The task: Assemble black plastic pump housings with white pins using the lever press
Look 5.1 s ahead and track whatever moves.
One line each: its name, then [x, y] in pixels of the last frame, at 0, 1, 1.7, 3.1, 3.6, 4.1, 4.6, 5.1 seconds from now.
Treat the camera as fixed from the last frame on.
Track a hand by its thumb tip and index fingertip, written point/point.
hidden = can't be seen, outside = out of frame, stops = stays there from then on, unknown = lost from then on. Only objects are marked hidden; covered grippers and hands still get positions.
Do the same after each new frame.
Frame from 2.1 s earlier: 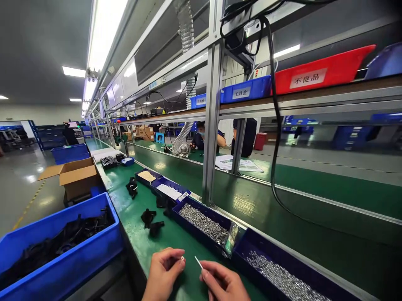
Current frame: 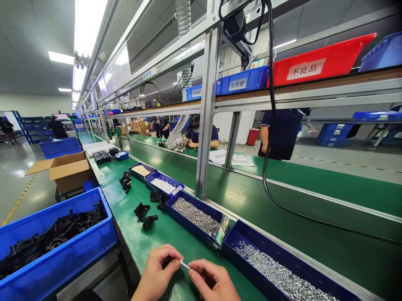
black pump cover with spout: [142, 211] [142, 211] [142, 211] [142, 211] [126, 209] [174, 254] [178, 260] [178, 263]
left hand: [182, 258]/[183, 262] [180, 261]/[179, 263] [182, 260]/[181, 258] [164, 242]/[164, 229] [128, 209]/[130, 210] [167, 256]/[175, 251] [171, 259]/[178, 255] [172, 261]/[179, 255]

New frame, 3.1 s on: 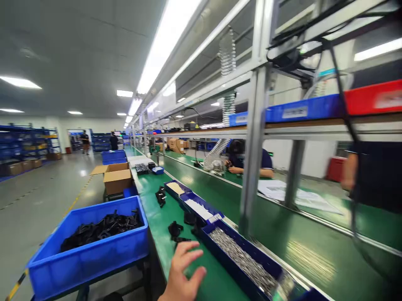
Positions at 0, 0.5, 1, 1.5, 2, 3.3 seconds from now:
black pump cover with spout: [175, 229] [163, 218] [210, 283] [214, 292] [215, 295] [217, 298]
left hand: [200, 264]/[200, 250] [165, 218]/[165, 219] [204, 281]/[212, 280] [207, 285]/[215, 287] [209, 288]/[217, 286] [209, 287]/[219, 289]

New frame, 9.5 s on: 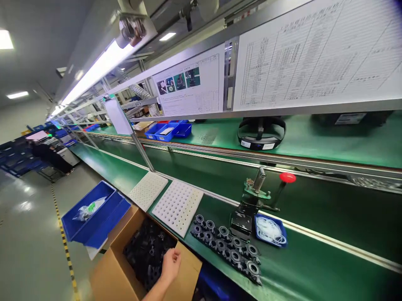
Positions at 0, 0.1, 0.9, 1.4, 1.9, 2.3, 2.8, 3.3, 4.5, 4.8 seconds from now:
white pin: hidden hidden [230, 254] [239, 256] [239, 255] [235, 255] [247, 258] [248, 258] [249, 255] [254, 258]
black pump cover with spout: hidden hidden [230, 254] [240, 255] [240, 255] [236, 254] [248, 256] [249, 257] [251, 254] [255, 257]
round white insert: hidden hidden hidden hidden hidden hidden [191, 210] [211, 215] [213, 211] [213, 211]
round white insert: hidden hidden hidden hidden hidden hidden hidden hidden [210, 218] [223, 219]
left hand: [183, 256]/[182, 255] [179, 240]/[180, 236] [180, 222]/[180, 216] [198, 213]/[201, 209] [176, 216]/[177, 214] [179, 218]/[179, 216] [190, 215]/[191, 213] [208, 219]/[209, 216] [211, 221]/[210, 215] [225, 224]/[226, 219]

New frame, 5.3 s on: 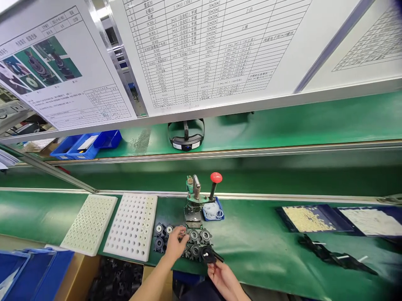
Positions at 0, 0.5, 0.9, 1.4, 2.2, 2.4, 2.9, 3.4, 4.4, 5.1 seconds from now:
white pin: [206, 255] [194, 248] [199, 247] [205, 246] [208, 242] [210, 240] [210, 238] [211, 233] [198, 230] hidden
black pump cover with spout: [209, 255] [197, 252] [198, 253] [207, 250] [210, 247] [212, 245] [212, 243] [213, 237] [204, 234] [206, 231]
round white insert: [180, 230] [180, 229] [180, 229] [180, 229] [181, 225] [180, 224] [190, 215] [195, 223] [201, 233] [202, 229]
black pump housing: [181, 232] [181, 232] [181, 232] [181, 232] [182, 226] [181, 225] [190, 217] [192, 225] [193, 232] [191, 225]
left hand: [187, 238]/[188, 231] [196, 261]/[193, 244] [196, 265]/[197, 255] [184, 241]/[182, 222] [183, 233]/[183, 219] [183, 231]/[182, 216] [194, 223]/[188, 206] [191, 230]/[189, 215] [181, 236]/[191, 219] [191, 232]/[187, 215]
right hand: [210, 257]/[213, 258] [200, 255]/[202, 255] [200, 258]/[200, 255] [209, 257]/[209, 254] [214, 254]/[214, 253] [216, 252]/[216, 252] [218, 250]/[216, 250] [220, 242]/[216, 239] [214, 236]/[208, 233] [215, 236]/[211, 236]

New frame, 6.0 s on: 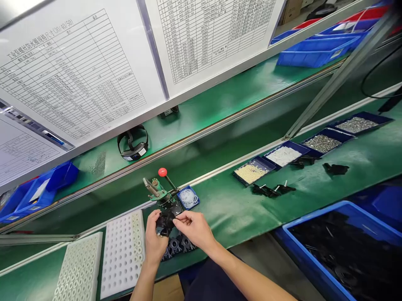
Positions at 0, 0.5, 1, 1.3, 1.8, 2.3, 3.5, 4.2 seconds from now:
black pump cover with spout: [167, 220] [176, 230] [175, 222] [175, 215] [174, 214] [175, 213] [174, 215] [173, 218]
black pump housing: [161, 224] [173, 234] [174, 225] [175, 219] [175, 217] [176, 217] [175, 218] [173, 221]
press lever with red knob: [163, 172] [163, 172] [163, 172] [163, 172] [163, 172] [170, 187] [200, 226] [174, 173]
left hand: [164, 227]/[161, 214] [182, 239]/[175, 222] [181, 228]/[174, 215] [177, 223]/[172, 212] [176, 220]/[170, 211] [180, 220]/[169, 207] [179, 222]/[171, 213] [178, 225]/[172, 217]
right hand: [175, 221]/[175, 223] [178, 225]/[181, 229] [173, 217]/[176, 218] [176, 218]/[176, 210] [179, 210]/[181, 203] [166, 181]/[166, 189] [194, 225]/[188, 219] [178, 215]/[176, 214]

